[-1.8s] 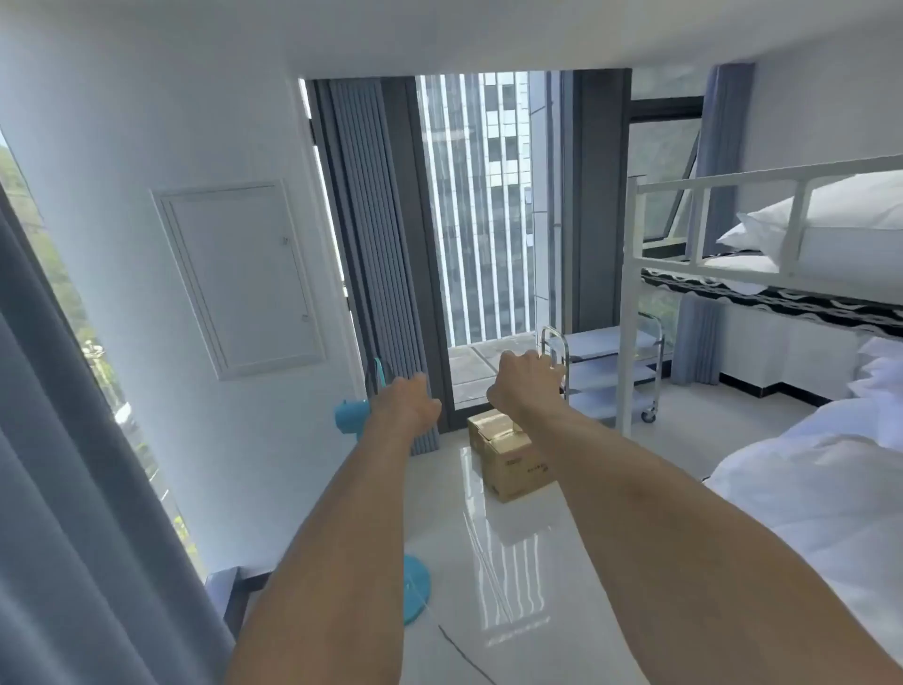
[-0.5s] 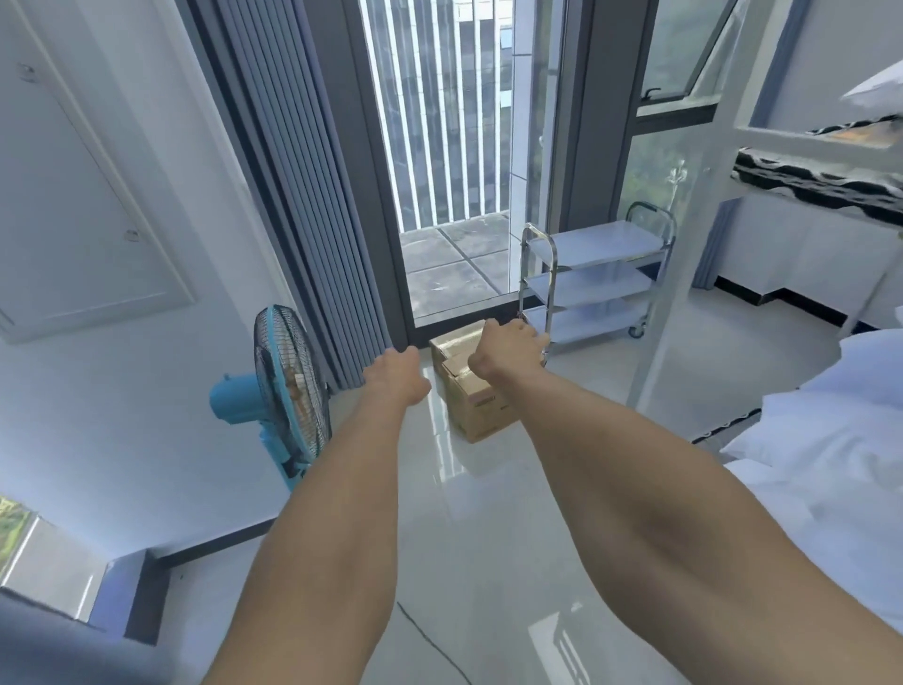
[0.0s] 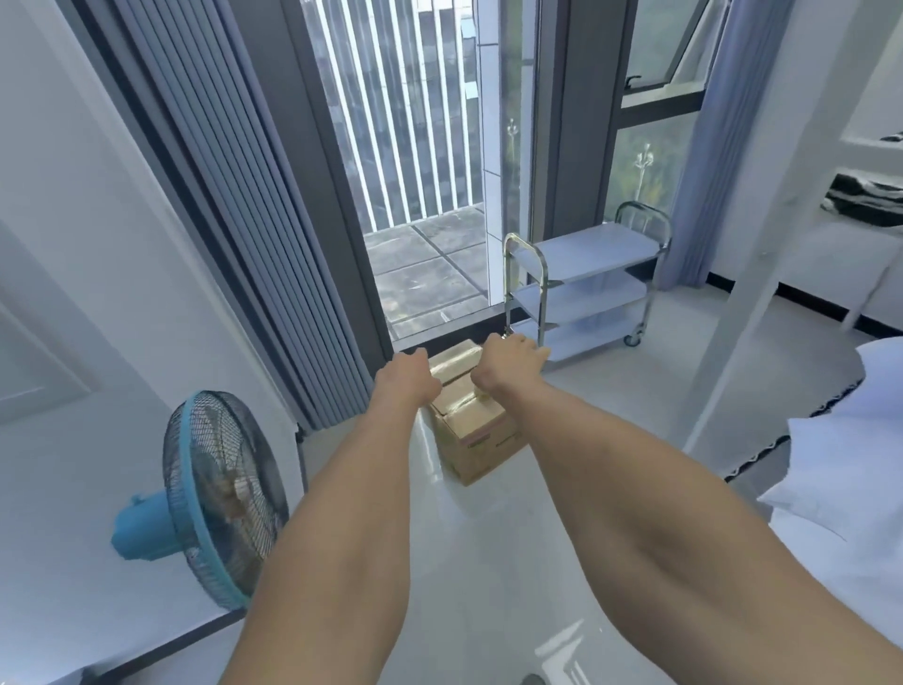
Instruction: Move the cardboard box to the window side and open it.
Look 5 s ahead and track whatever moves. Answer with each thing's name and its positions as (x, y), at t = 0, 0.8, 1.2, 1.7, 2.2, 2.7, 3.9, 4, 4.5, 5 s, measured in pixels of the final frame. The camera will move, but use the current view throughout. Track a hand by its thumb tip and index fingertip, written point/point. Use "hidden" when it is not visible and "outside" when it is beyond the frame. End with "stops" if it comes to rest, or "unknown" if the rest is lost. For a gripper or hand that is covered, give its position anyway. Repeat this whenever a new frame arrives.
roll of clear packing tape: hidden (482, 386) (482, 386) (482, 386) (482, 386) (482, 386) (483, 384) (479, 380) (501, 344) (560, 366)
left hand: (426, 379)/(420, 364) (446, 252)/(442, 247) (463, 224)/(460, 223) (467, 216)/(463, 215) (463, 263)/(456, 262) (475, 324)/(467, 326) (475, 380)/(474, 381) (474, 379)/(472, 381) (496, 348)/(499, 354) (554, 369)/(554, 371)
right hand: (491, 370)/(497, 354) (478, 242)/(485, 238) (483, 213)/(489, 210) (487, 202)/(488, 202) (478, 253)/(479, 251) (480, 304)/(480, 303) (485, 363)/(482, 363) (486, 367)/(483, 366) (506, 343)/(505, 344) (566, 366)/(570, 368)

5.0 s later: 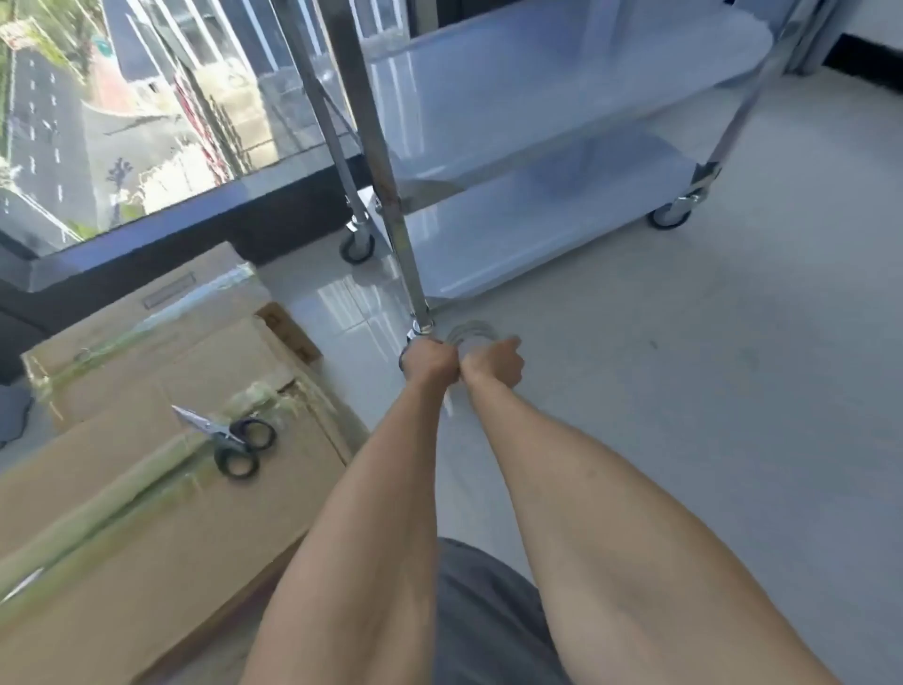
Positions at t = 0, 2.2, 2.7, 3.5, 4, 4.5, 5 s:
large cardboard box: (162, 508) (54, 626) outside outside (35, 619) (24, 631) (51, 603)
roll of clear packing tape: (470, 342) (542, 400) stops
black-handled scissors: (229, 436) (218, 436) (94, 517) outside outside outside outside
left hand: (447, 355)/(450, 360) (213, 588)/(227, 593) (80, 529)/(112, 528) outside outside outside outside
right hand: (487, 347)/(505, 347) (188, 491)/(188, 470) (42, 509)/(36, 508) outside outside outside outside

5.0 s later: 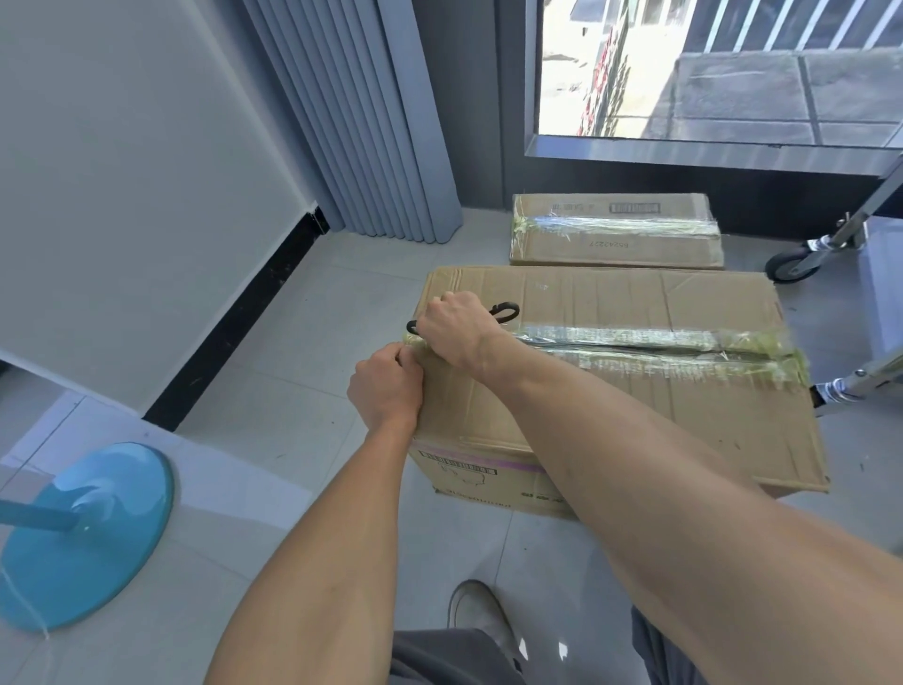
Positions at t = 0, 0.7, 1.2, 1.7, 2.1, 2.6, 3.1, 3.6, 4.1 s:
large cardboard box: (614, 379) (605, 384) (604, 387) (593, 396) (589, 389) (598, 386) (612, 390) (587, 387) (591, 386)
black-handled scissors: (460, 321) (508, 322) (606, 325) (683, 309) (748, 314) (725, 338) (825, 338) (759, 314) (658, 306)
left hand: (398, 356)/(407, 372) (398, 351)/(406, 369) (397, 353)/(402, 354) (523, 347)/(526, 355) (620, 361)/(616, 364) (612, 349)/(615, 348) (624, 351)/(622, 356) (668, 374)/(670, 373) (610, 364)/(614, 361)
right hand: (436, 315)/(432, 325) (488, 318)/(481, 334) (578, 325)/(567, 332) (640, 336)/(633, 332) (702, 332)/(685, 327) (677, 336)/(662, 338) (812, 354)/(773, 354) (718, 303)/(696, 304) (643, 294)/(620, 300)

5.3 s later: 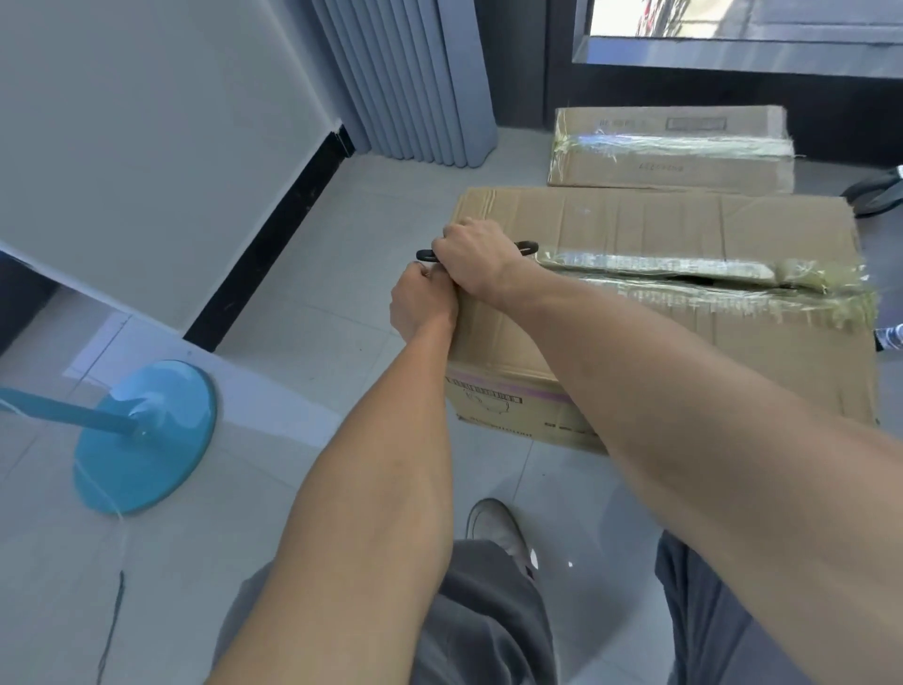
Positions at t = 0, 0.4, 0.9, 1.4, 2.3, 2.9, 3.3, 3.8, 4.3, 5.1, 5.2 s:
large cardboard box: (656, 308) (636, 306) (643, 311) (624, 317) (601, 318) (620, 323) (626, 328) (620, 317) (620, 317) (631, 315) (629, 320)
black-handled scissors: (474, 253) (478, 254) (511, 247) (659, 258) (783, 204) (723, 219) (748, 215) (785, 209) outside outside outside
left hand: (431, 273)/(440, 284) (426, 273)/(432, 284) (425, 277)/(430, 285) (424, 276)/(427, 284) (604, 279)/(597, 283) (580, 241)/(554, 287) (578, 231)/(576, 271) (776, 242)/(797, 245) (879, 260)/outside (724, 285)/(727, 296) (720, 286)/(726, 298)
right hand: (450, 245)/(447, 249) (456, 248)/(448, 251) (490, 243)/(482, 247) (619, 259)/(606, 269) (726, 205)/(706, 204) (669, 187)/(636, 162) (655, 166)/(650, 83) (897, 137)/outside outside outside outside

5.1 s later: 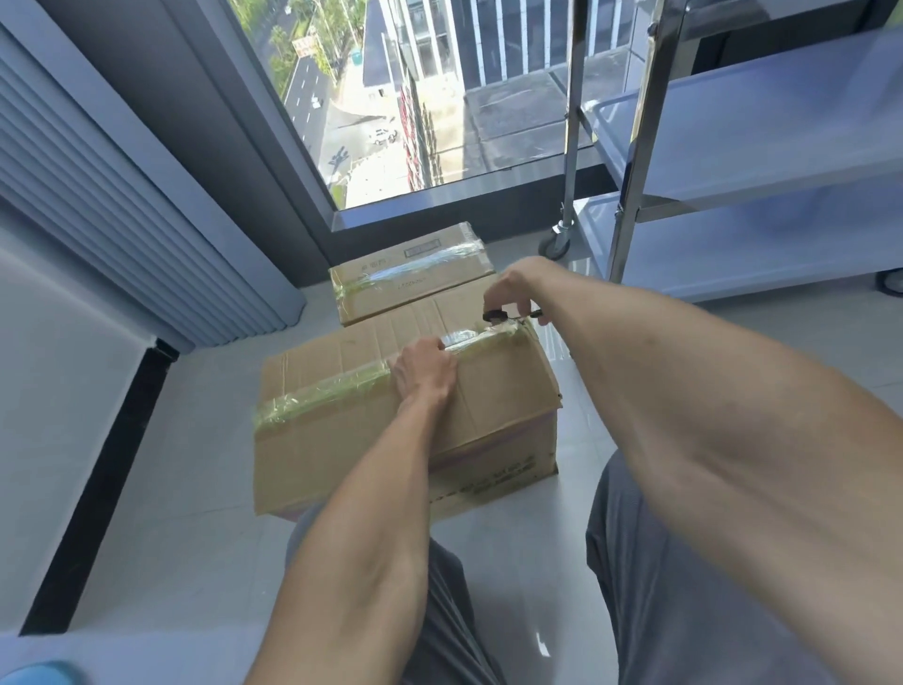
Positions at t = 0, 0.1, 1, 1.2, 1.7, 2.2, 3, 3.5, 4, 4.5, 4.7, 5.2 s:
black-handled scissors: (508, 315) (501, 316) (479, 304) (474, 301) (477, 302) (508, 305) (516, 288) (464, 287) (300, 365) (286, 386) (287, 378) (281, 397)
left hand: (436, 358)/(446, 362) (433, 360)/(445, 363) (431, 363)/(437, 368) (437, 367)/(439, 343) (429, 353)/(426, 350) (435, 347)/(435, 348) (505, 348)/(500, 329) (446, 365)/(441, 370) (385, 384)/(382, 381) (202, 503)/(219, 509) (230, 488)/(254, 500) (241, 468)/(259, 475)
right hand: (494, 331)/(510, 322) (492, 330)/(504, 321) (464, 285)/(465, 284) (473, 283)/(478, 264) (497, 293)/(498, 285) (513, 294)/(539, 293) (527, 276)/(540, 270) (476, 288)/(475, 282) (285, 373)/(309, 374) (273, 390)/(297, 391) (271, 382)/(301, 393) (262, 399)/(289, 409)

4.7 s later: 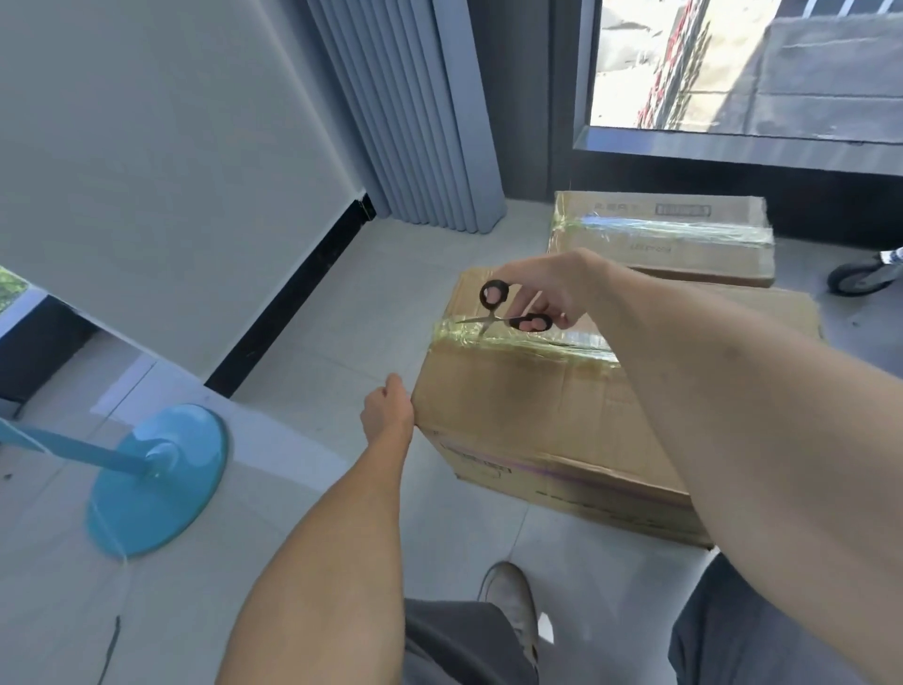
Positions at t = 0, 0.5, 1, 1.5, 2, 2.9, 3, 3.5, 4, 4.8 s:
large cardboard box: (607, 395) (616, 390) (614, 387) (616, 390) (620, 401) (622, 379) stops
black-handled scissors: (502, 312) (484, 326) (479, 333) (467, 323) (459, 279) (462, 333) (459, 338) (461, 289) (387, 341) (380, 341)
left hand: (392, 383)/(408, 406) (412, 373)/(423, 388) (414, 377)/(425, 391) (417, 358)/(379, 347) (442, 372)/(440, 386) (378, 342)/(356, 331) (373, 315)/(352, 302) (383, 229)/(375, 221) (375, 258)/(381, 245) (381, 286)/(391, 270)
right hand: (489, 311)/(503, 332) (468, 322)/(482, 341) (458, 336)/(482, 340) (445, 326)/(470, 337) (453, 284)/(462, 289) (471, 342)/(483, 338) (465, 338)/(480, 330) (464, 293)/(491, 299) (383, 347)/(399, 352) (372, 344)/(379, 356)

